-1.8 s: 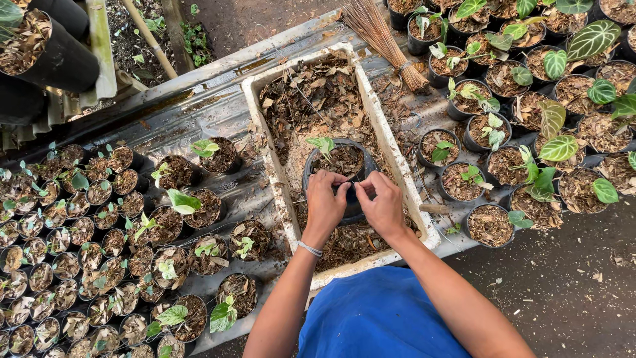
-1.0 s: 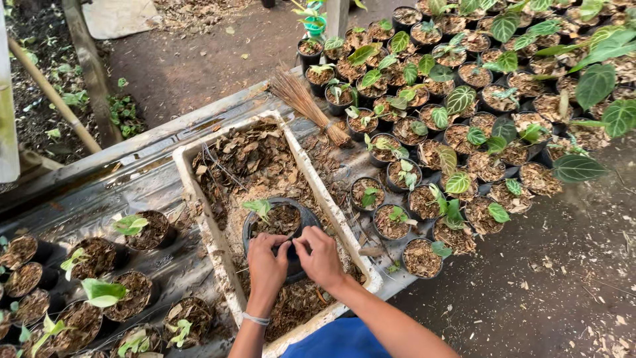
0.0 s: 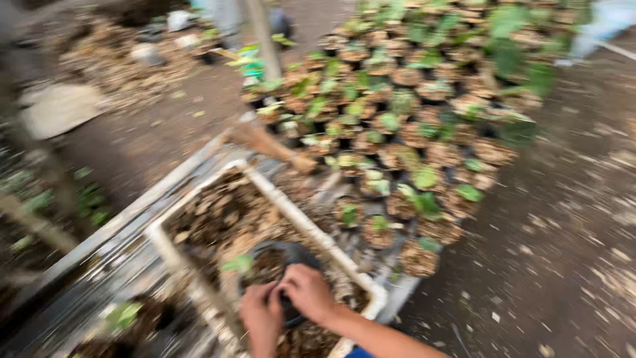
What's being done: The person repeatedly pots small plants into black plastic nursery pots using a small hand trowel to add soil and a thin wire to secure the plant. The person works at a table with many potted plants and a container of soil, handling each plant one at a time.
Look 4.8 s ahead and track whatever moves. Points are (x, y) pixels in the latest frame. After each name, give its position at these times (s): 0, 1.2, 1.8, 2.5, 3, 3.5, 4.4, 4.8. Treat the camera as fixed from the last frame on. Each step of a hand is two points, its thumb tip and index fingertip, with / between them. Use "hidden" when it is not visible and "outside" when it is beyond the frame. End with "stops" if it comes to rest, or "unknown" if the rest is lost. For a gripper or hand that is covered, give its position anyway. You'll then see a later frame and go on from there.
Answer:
small black pot with seedling: (266, 273) (278, 262) (281, 265) (277, 261) stops
left hand: (277, 286)/(274, 280) (293, 275)/(292, 273) (300, 276)/(299, 269) (294, 271)/(293, 262) (295, 263)/(292, 255) (296, 271)/(290, 270) stops
right hand: (284, 283)/(287, 283) (300, 266)/(300, 265) (309, 267)/(310, 262) (303, 263)/(301, 263) stops

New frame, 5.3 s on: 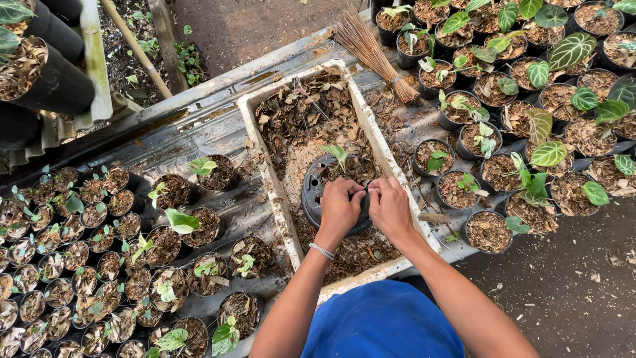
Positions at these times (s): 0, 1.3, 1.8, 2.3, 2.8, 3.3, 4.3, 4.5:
left hand: (361, 192)/(358, 190) (359, 204)/(362, 196) (361, 207)/(363, 200) (361, 212)/(361, 206) (362, 214)/(360, 208) (361, 213)/(360, 208) (364, 213)/(363, 209) (371, 209)/(362, 209)
right hand: (372, 190)/(373, 188) (370, 203)/(370, 194) (372, 205)/(375, 200) (370, 209)/(373, 205) (368, 211)/(372, 207) (368, 209)/(372, 206) (370, 208)/(372, 200) (371, 208)/(371, 201)

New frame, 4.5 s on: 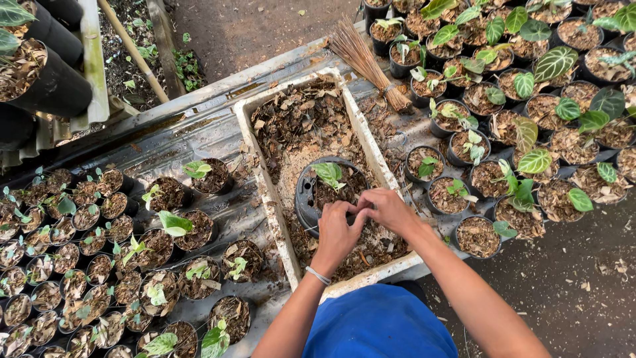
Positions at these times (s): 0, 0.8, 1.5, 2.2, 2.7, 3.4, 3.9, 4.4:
wooden-handled hand trowel: (428, 222) (428, 222) (428, 222) (428, 222) (422, 222) (416, 223) (394, 205) (376, 202)
left hand: (362, 213)/(354, 213) (350, 207)/(348, 212) (350, 203)/(346, 209) (317, 207)/(316, 203) (314, 203)/(317, 193) (342, 213)/(334, 199) (340, 208)/(338, 198) (336, 186)/(335, 178)
right hand: (363, 213)/(363, 205) (362, 210)/(356, 206) (359, 212)/(359, 204) (360, 210)/(360, 204) (408, 216)/(417, 203) (414, 229)/(418, 230) (404, 209)/(402, 211) (382, 217)/(382, 197)

